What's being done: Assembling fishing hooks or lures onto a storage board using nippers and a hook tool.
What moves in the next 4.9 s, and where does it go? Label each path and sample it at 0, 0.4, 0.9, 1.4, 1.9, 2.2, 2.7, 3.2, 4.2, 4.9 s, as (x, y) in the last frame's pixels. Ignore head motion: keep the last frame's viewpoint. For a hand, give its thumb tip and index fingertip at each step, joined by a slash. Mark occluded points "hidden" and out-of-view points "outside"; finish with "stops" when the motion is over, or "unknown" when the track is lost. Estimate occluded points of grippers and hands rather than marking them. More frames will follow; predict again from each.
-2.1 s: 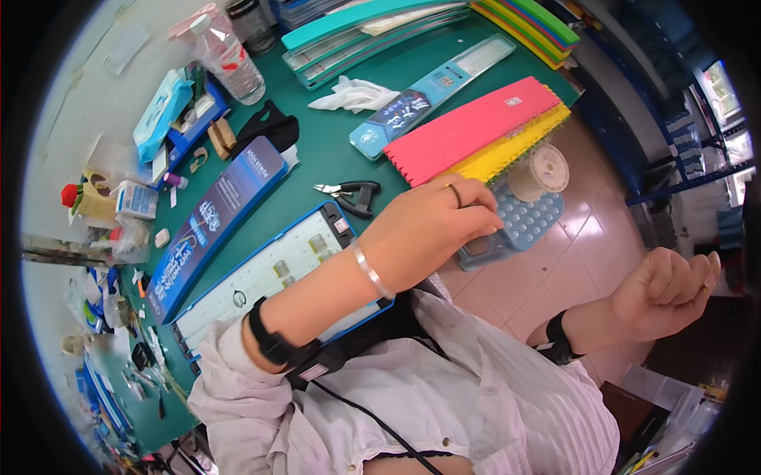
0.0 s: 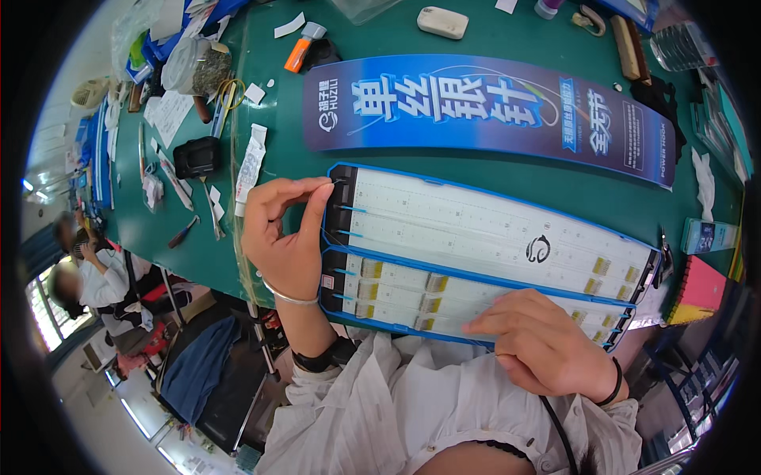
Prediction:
black-handled nippers: (664, 255) (664, 255) (664, 255) (664, 255) (664, 255) (664, 255) (664, 255) (667, 260) (628, 257) (628, 256)
blue hook storage case: (476, 261) (476, 261) (476, 261) (476, 261) (476, 261) (476, 261) (483, 260) (517, 273) stops
fishing hook on thin line: hidden hidden hidden hidden hidden hidden (578, 220) (580, 235) stops
fishing hook on thin line: hidden hidden hidden hidden (636, 230) (614, 217) stops
left hand: (324, 188)/(298, 183) (322, 189)/(299, 185) (322, 188)/(300, 187) (335, 211)/(325, 208) (558, 235)/(571, 214) (577, 225)/(599, 196) (561, 226)/(584, 180) (560, 232)/(577, 195) (560, 235)/(579, 207) (559, 237)/(574, 211)
right hand: (499, 355)/(506, 350) (504, 356)/(510, 350) (508, 355)/(513, 346) (570, 315)/(580, 310) (641, 237)/(644, 236) (662, 277)/(676, 267) (624, 281)/(642, 275) (651, 279)/(695, 259) (600, 277)/(634, 262) (609, 266)/(637, 261)

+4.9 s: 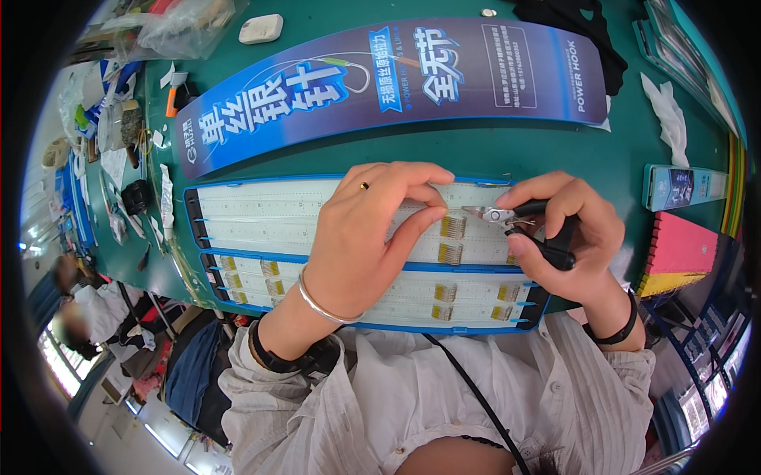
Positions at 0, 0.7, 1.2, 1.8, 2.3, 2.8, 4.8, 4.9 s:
left hand: (433, 211)/(439, 178) (419, 278)/(432, 216) (421, 274)/(434, 215) (407, 260)/(426, 209) (408, 255)/(437, 210) (412, 253)/(439, 213) (402, 244)/(426, 213) (402, 244)/(427, 212)
right hand: (510, 239)/(552, 230) (519, 232)/(550, 237) (518, 232)/(549, 242) (512, 232)/(549, 235) (517, 231)/(551, 235) (531, 225)/(557, 236) stops

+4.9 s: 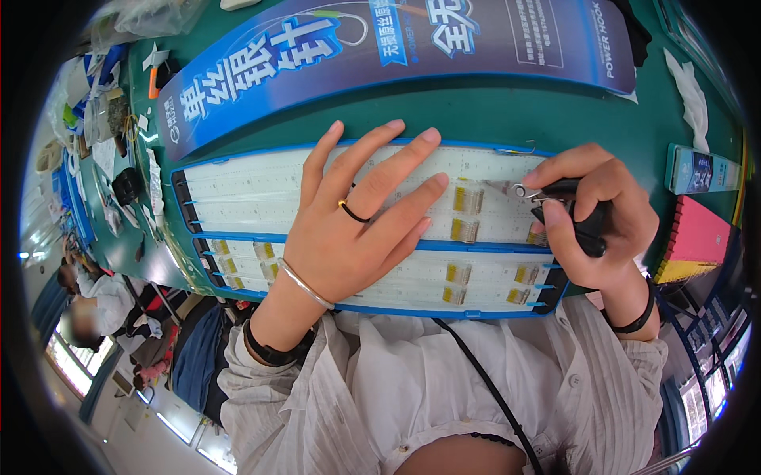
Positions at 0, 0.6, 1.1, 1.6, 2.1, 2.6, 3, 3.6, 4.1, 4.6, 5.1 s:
black-handled nippers: (549, 199) (551, 200) (551, 199) (553, 197) (551, 199) (552, 197) (553, 198) (555, 200) (549, 196) (616, 199) (623, 194)
right hand: (548, 202)/(579, 215) (547, 201)/(577, 208) (554, 194)/(581, 212) (558, 194)/(582, 211) (555, 195)/(580, 214) (554, 200)/(582, 210) (552, 202)/(585, 208) (554, 203)/(586, 204) (550, 200)/(581, 213) (618, 197)/(646, 201) (620, 188)/(641, 191)

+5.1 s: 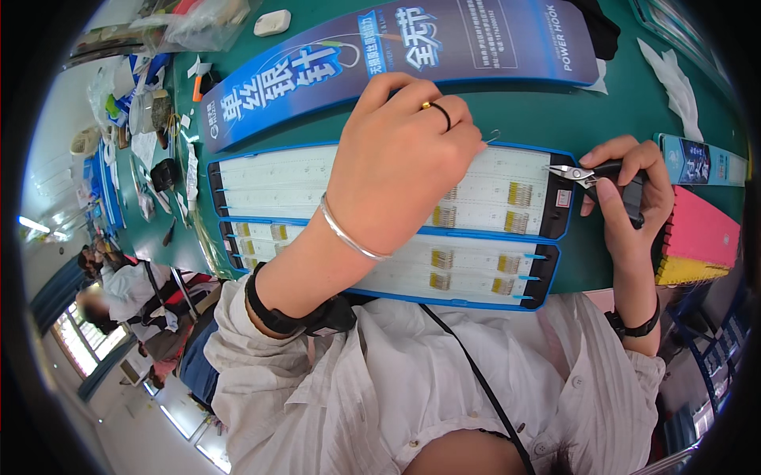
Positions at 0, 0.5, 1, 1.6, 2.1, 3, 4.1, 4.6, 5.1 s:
black-handled nippers: (603, 182) (593, 180) (611, 190) (594, 184) (603, 198) (586, 201) (584, 205) stops
fishing hook on thin line: (492, 137) (481, 131) hidden hidden hidden (528, 182) (528, 189) (522, 187) (522, 186)
left hand: (459, 146)/(459, 140) (448, 143)/(461, 138) (487, 155)/(485, 149) (433, 140)/(441, 134) (447, 170)/(466, 161) (475, 190)/(492, 168) (489, 276)/(494, 191) (484, 269)/(483, 189) (484, 268)/(478, 187)
right hand: (599, 176)/(622, 177) (594, 181)/(617, 179) (611, 187)/(628, 189) (570, 184)/(595, 179) (590, 192)/(614, 191) (570, 211)/(605, 206) (594, 206)/(613, 211) (587, 207)/(607, 215) (586, 210)/(610, 213)

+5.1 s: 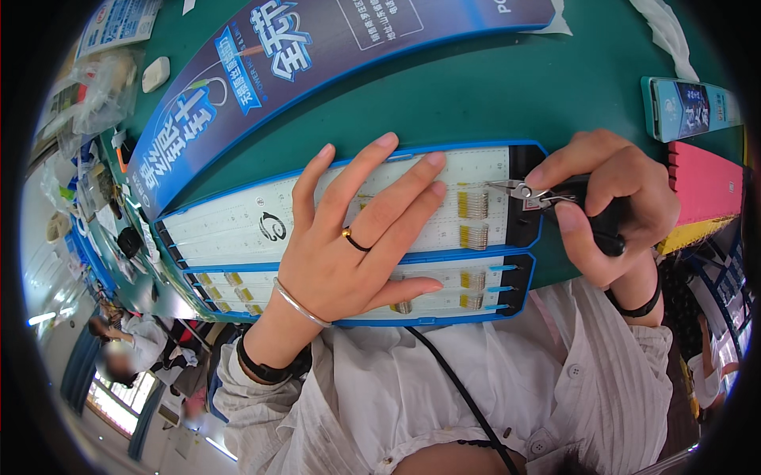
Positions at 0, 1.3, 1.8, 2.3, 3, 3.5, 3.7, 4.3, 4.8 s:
black-handled nippers: (556, 199) (562, 198) (565, 193) (565, 193) (560, 190) (556, 190) (561, 188) (560, 192) (586, 179)
left hand: (446, 284)/(423, 190) (447, 281)/(440, 190) (447, 273)/(440, 183) unknown
right hand: (564, 203)/(595, 209) (575, 193)/(600, 206) (585, 186)/(605, 199) (585, 186)/(605, 203) (572, 184)/(600, 195) (574, 185)/(599, 198) (574, 187)/(605, 189) (571, 191)/(601, 194) (597, 183)/(624, 177)

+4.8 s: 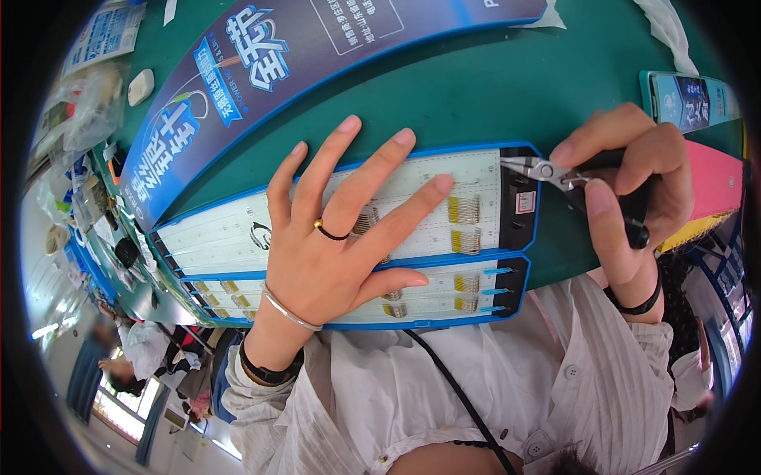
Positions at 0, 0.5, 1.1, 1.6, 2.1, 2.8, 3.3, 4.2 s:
black-handled nippers: (580, 182) (548, 193) (554, 197) (548, 200) (555, 198) (464, 213) (455, 209) (461, 202)
right hand: (592, 186)/(621, 180) (565, 191)/(590, 199) (576, 189)/(599, 210) (563, 195)/(590, 217) (560, 193)/(588, 216) (446, 235)/(500, 223) (446, 237)/(492, 222) (472, 205)/(505, 216)

